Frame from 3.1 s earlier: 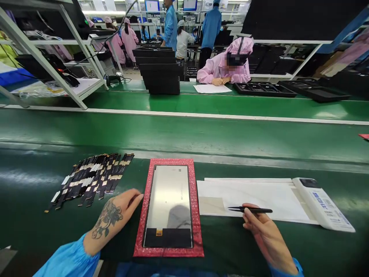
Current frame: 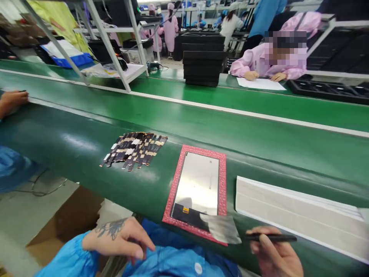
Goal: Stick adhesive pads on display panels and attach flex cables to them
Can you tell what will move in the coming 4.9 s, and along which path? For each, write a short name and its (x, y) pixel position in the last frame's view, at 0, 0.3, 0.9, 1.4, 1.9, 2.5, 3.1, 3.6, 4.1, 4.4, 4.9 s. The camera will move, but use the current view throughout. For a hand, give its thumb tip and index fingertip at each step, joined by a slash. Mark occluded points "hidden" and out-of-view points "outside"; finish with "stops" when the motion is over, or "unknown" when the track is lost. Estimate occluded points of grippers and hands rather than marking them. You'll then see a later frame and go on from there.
black tweezers: hidden (277, 248) (273, 249) (253, 234) (245, 235) (242, 234) (242, 234) (242, 234) (241, 234) (241, 234) (270, 257)
grey adhesive pad: hidden (219, 228) (213, 227) (205, 217) (201, 219) stops
left hand: (150, 242)/(152, 245) (195, 208)/(191, 226) (202, 223)/(194, 222) (197, 212)/(190, 206) (189, 214)/(189, 200) (188, 215)/(190, 202) (189, 215)/(191, 202) (188, 215)/(192, 203) (186, 214)/(192, 203) (188, 212)/(191, 205) (196, 244)/(201, 220)

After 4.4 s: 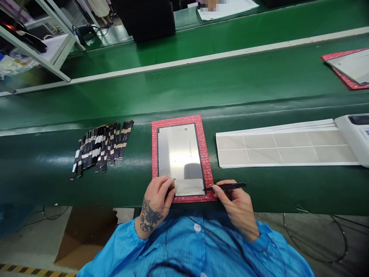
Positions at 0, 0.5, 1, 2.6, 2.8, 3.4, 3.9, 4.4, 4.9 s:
black tweezers: (225, 186) (251, 197) hidden (226, 185) (229, 186) (194, 182) (185, 172) (178, 172) (177, 174)
black flex cable: hidden hidden hidden (103, 151) (116, 152) (156, 155) (185, 161) (177, 159) (176, 161)
black flex cable: hidden hidden hidden (101, 151) (113, 152) (148, 156) (140, 154) hidden hidden
left hand: (173, 188)/(175, 180) (189, 210)/(190, 188) (188, 209)/(184, 182) (107, 152)/(102, 157) unknown
right hand: (213, 185)/(214, 186) (234, 191)/(228, 192) (202, 203)/(193, 183) (215, 182)/(214, 180) (217, 180)/(216, 180) (178, 186)/(180, 186) (173, 179)/(177, 183) (175, 175)/(177, 179) (176, 177)/(177, 182)

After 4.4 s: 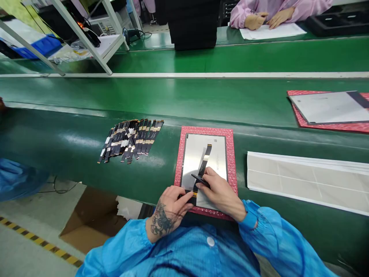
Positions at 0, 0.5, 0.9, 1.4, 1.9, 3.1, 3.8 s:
black tweezers: (202, 181) (200, 183) (199, 183) (198, 183) (198, 184) (252, 188) (254, 194)
left hand: (190, 203)/(193, 193) (189, 202)/(194, 197) (188, 203)/(193, 199) (187, 203)/(193, 199) (191, 206)/(196, 198) (172, 194)/(178, 185) (187, 203)/(193, 194)
right hand: (198, 183)/(201, 189) (198, 186)/(199, 192) (197, 185)/(199, 191) (197, 185)/(199, 192) (197, 186)/(199, 193) (239, 176)/(244, 182) (239, 182)/(246, 189)

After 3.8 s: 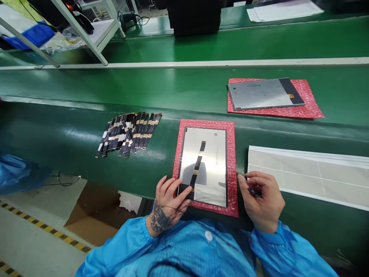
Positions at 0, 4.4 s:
black tweezers: (254, 190) (294, 213)
silver display panel: (265, 93) (227, 181)
red bubble wrap sleeve: (272, 98) (213, 192)
left hand: (185, 198)/(191, 189) (216, 186)/(215, 171)
right hand: (238, 177)/(245, 184) (270, 202)/(262, 200)

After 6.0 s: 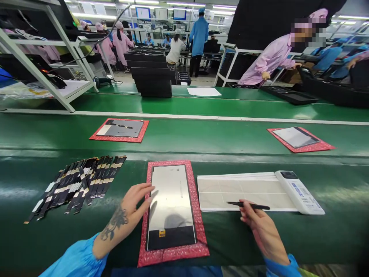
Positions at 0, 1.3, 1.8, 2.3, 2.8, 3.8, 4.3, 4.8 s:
black tweezers: (249, 205) (246, 207) (244, 205) (251, 230) (228, 222) (217, 235) (216, 235) (217, 238)
grey adhesive pad: (212, 202) (212, 202) (212, 202) (212, 228) (191, 223) (175, 233) (180, 233) (180, 233)
left hand: (151, 197)/(156, 188) (213, 209)/(227, 194) (221, 196)/(225, 193) (215, 199)/(226, 189) (149, 227)/(148, 241) (162, 234)/(158, 240) (165, 237)/(162, 250) (166, 239)/(162, 254)
right hand: (241, 202)/(239, 202) (236, 202)/(240, 204) (236, 200)/(240, 203) (236, 231)/(243, 229) (215, 221)/(222, 219) (203, 237)/(213, 231) (205, 232)/(211, 232) (207, 234)/(208, 234)

